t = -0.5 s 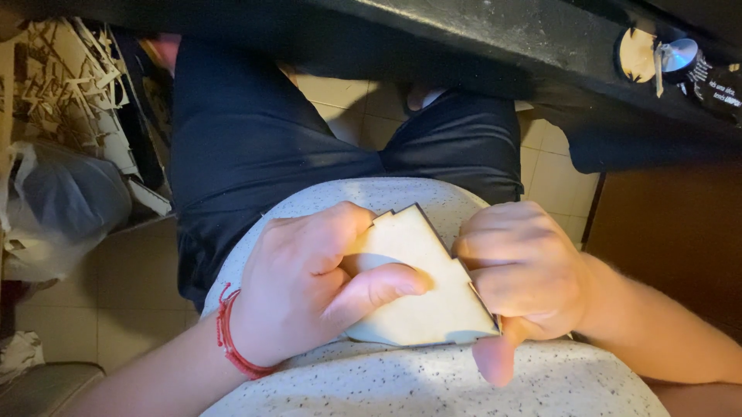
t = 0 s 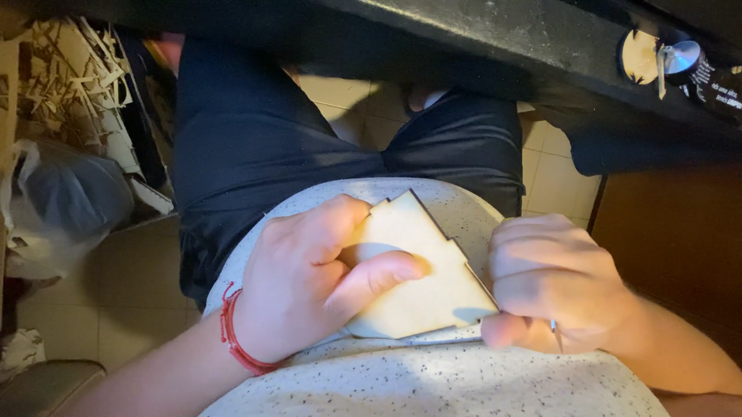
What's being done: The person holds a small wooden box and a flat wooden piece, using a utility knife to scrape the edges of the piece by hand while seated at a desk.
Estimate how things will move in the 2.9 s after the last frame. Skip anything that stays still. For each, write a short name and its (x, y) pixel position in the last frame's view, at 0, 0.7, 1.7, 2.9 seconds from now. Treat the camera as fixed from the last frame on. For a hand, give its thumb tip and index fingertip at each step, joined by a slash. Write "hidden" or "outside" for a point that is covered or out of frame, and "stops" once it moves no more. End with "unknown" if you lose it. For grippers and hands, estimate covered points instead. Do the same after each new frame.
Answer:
small wooden box with flat notched panel: (412, 276) (410, 243) (451, 190) (499, 266)
yellow-green utility knife: (554, 329) (552, 271) (526, 200) (640, 208)
left hand: (417, 270)/(347, 255) (372, 220)/(355, 210) (470, 145)/(467, 121) (488, 183)/(466, 199)
right hand: (494, 335)/(499, 307) (480, 276)/(499, 253) (470, 201)/(493, 221) outside/(567, 198)

